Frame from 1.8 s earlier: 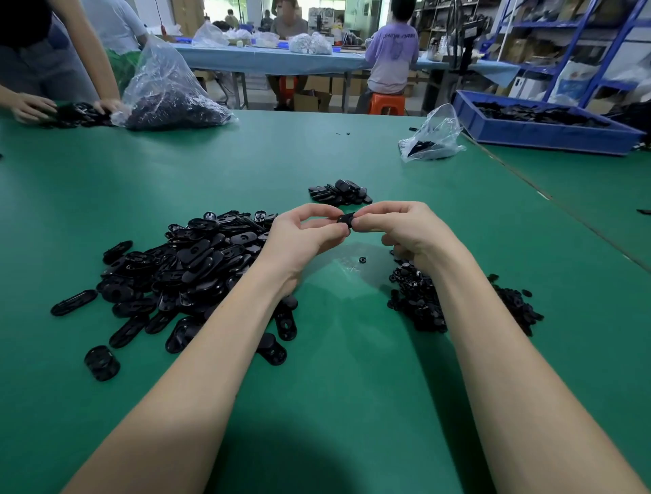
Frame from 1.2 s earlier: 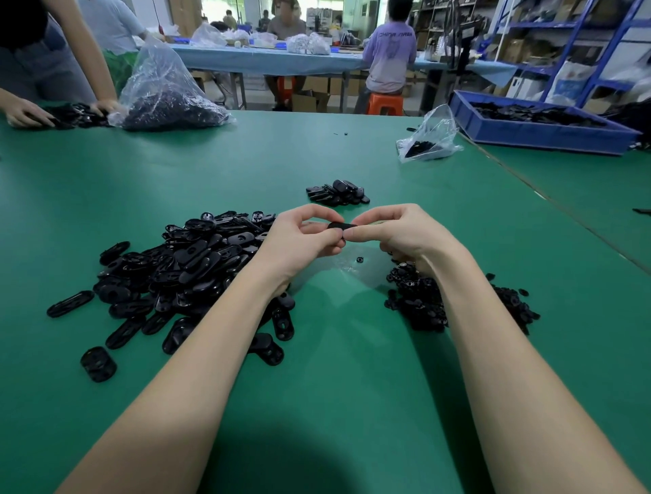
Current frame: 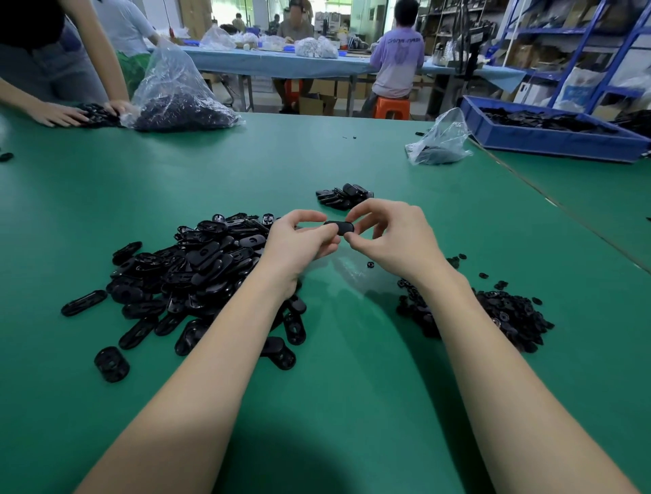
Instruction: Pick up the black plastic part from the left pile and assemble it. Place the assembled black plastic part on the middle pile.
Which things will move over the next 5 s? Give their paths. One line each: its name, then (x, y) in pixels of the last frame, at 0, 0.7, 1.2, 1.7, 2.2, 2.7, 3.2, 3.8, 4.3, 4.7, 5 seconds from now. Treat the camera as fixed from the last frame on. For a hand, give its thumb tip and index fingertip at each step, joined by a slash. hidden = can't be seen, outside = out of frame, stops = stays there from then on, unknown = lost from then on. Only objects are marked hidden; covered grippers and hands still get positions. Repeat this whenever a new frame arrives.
black oval plastic part: (340, 227) (352, 189) hidden hidden hidden hidden hidden hidden hidden hidden hidden
left hand: (332, 228)/(325, 221) (348, 242)/(347, 247) (319, 239)/(340, 243) (308, 257)/(305, 243) (301, 255)/(304, 242) (301, 256)/(314, 242) (355, 253)/(354, 233) (334, 245)/(347, 235) (349, 233)/(349, 231) (349, 242)/(350, 233) (346, 246)/(349, 235)
right hand: (346, 233)/(350, 225) (351, 186)/(357, 176) (368, 243)/(365, 241) (362, 250)/(359, 252) (361, 251)/(360, 254) (361, 252)/(359, 255) (359, 235)/(358, 232) (377, 255)/(376, 256) (358, 239)/(357, 238) (363, 234)/(364, 232) (357, 239)/(360, 237)

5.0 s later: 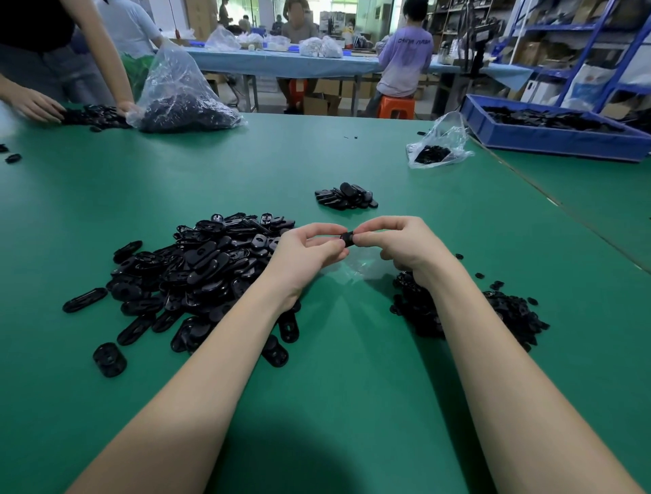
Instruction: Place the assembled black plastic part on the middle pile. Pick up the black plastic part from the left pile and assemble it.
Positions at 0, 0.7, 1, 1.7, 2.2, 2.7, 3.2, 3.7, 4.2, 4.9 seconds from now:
left hand: (342, 245)/(344, 234) (341, 241)/(340, 233) (338, 241)/(336, 232) (343, 241)/(340, 232) (339, 238)/(340, 229) (339, 197)/(328, 199) (311, 211)/(291, 199) (307, 230)/(310, 230) (340, 241)/(330, 226) (338, 243)/(326, 238)
right hand: (352, 238)/(355, 237) (348, 242)/(350, 238) (342, 237)/(348, 233) (348, 242)/(360, 239) (355, 231)/(359, 227) (371, 234)/(366, 233) (361, 236)/(359, 239) (346, 245)/(346, 251) stops

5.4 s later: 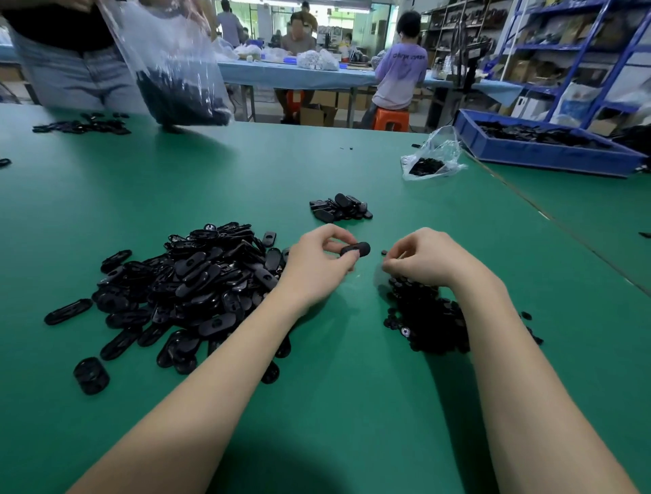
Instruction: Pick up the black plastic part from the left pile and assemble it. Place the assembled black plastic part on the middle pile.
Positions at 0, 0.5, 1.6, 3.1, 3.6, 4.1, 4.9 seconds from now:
black oval plastic part: (355, 250) (348, 247) (351, 246) (347, 246) (350, 233) (328, 191) hidden
left hand: (354, 252)/(353, 245) (341, 248)/(346, 242) (341, 243)/(352, 239) (349, 252)/(347, 247) (349, 238)/(343, 232) (322, 200)/(323, 189) (320, 212)/(331, 215)
right hand: (385, 266)/(386, 272) (378, 285)/(376, 279) (362, 244)/(362, 243) (350, 249)/(364, 252) (332, 278)/(342, 258) (355, 259)/(356, 256) (352, 261)/(353, 263)

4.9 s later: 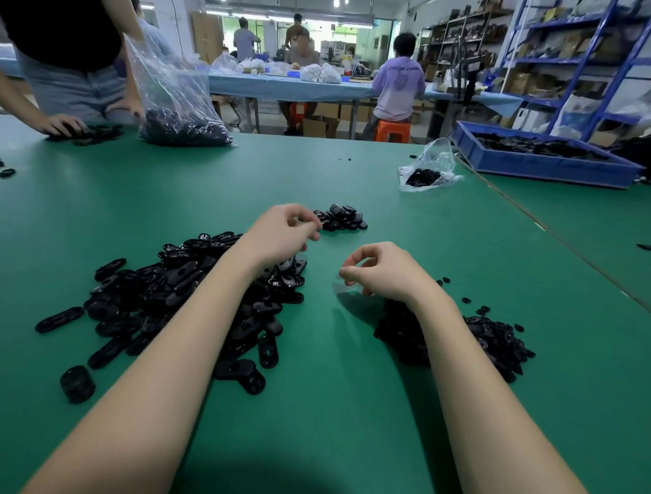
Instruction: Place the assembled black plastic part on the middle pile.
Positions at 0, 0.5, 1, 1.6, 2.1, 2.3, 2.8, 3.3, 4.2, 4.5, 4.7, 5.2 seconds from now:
black oval plastic part: hidden (289, 262) (337, 265) (338, 266) (339, 268) (338, 268) (337, 265) (337, 254) (336, 250) (334, 256) (335, 256) (340, 254)
left hand: (312, 223)/(323, 226) (291, 265)/(294, 249) (335, 272)/(345, 256) (340, 280)/(345, 257) (336, 271)/(342, 256) (335, 272)/(340, 255) (333, 272)/(339, 252) (335, 266)/(341, 246) (334, 261)/(341, 248) (337, 266)/(338, 255) (337, 268)/(339, 257) (337, 262)/(340, 249)
right hand: (343, 272)/(344, 273) (344, 273)/(347, 278) (378, 270)/(374, 273) (384, 276)/(380, 277) (380, 271)/(378, 274) (388, 270)/(377, 269) (372, 266)/(368, 269) (344, 251)/(349, 253) (339, 251)/(342, 250) (342, 260)/(347, 260) (344, 260)/(350, 260) (347, 254)/(355, 250)

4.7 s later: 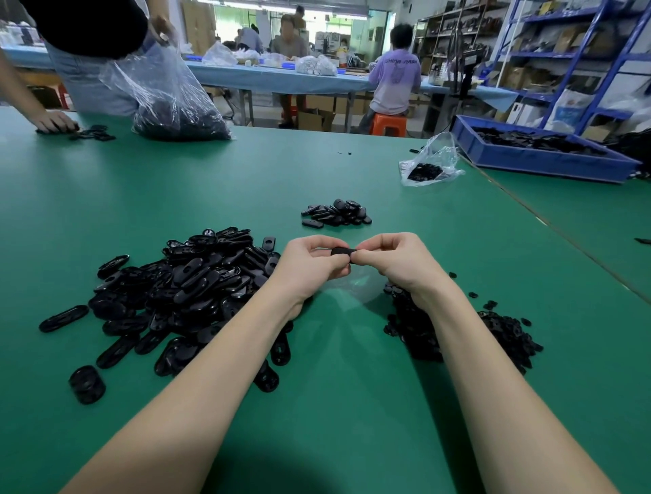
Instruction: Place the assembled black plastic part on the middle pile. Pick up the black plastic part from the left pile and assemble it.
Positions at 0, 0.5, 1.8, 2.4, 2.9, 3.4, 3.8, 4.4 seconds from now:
black oval plastic part: hidden hidden hidden hidden (332, 244) (296, 247) (311, 245) (335, 242)
left hand: (345, 263)/(347, 252) (345, 258)/(348, 244) (306, 210)/(313, 210) (301, 262)/(304, 242) (336, 254)/(338, 231) (293, 254)/(301, 237) (288, 251)/(288, 238) (338, 259)/(347, 229)
right hand: (352, 256)/(358, 255) (355, 249)/(363, 245) (359, 250)/(359, 254) (357, 253)/(357, 257) (397, 251)/(390, 253) (384, 262)/(378, 252) (382, 267)/(375, 265) (384, 267)/(376, 265)

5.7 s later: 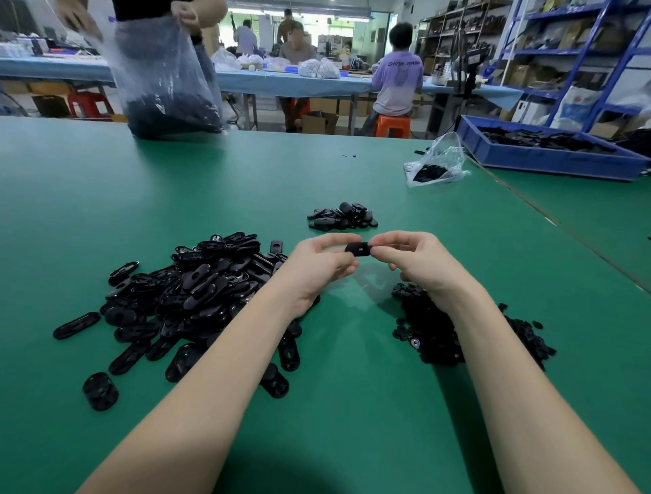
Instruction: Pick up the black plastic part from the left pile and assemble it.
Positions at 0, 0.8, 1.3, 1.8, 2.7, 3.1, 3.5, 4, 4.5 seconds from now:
left hand: (351, 263)/(359, 244) (355, 264)/(360, 251) (359, 267)/(359, 251) (361, 271)/(359, 257) (357, 263)/(356, 254) (356, 262)/(356, 253) (346, 262)/(350, 254) (325, 204)/(329, 201) (314, 228)/(329, 233)
right hand: (371, 250)/(370, 249) (368, 250)/(371, 252) (365, 250)/(371, 250) (359, 259)/(371, 261) (363, 258)/(370, 260) (361, 258)/(369, 258) (368, 252)/(372, 254) (379, 250)/(377, 249) (364, 267)/(363, 269)

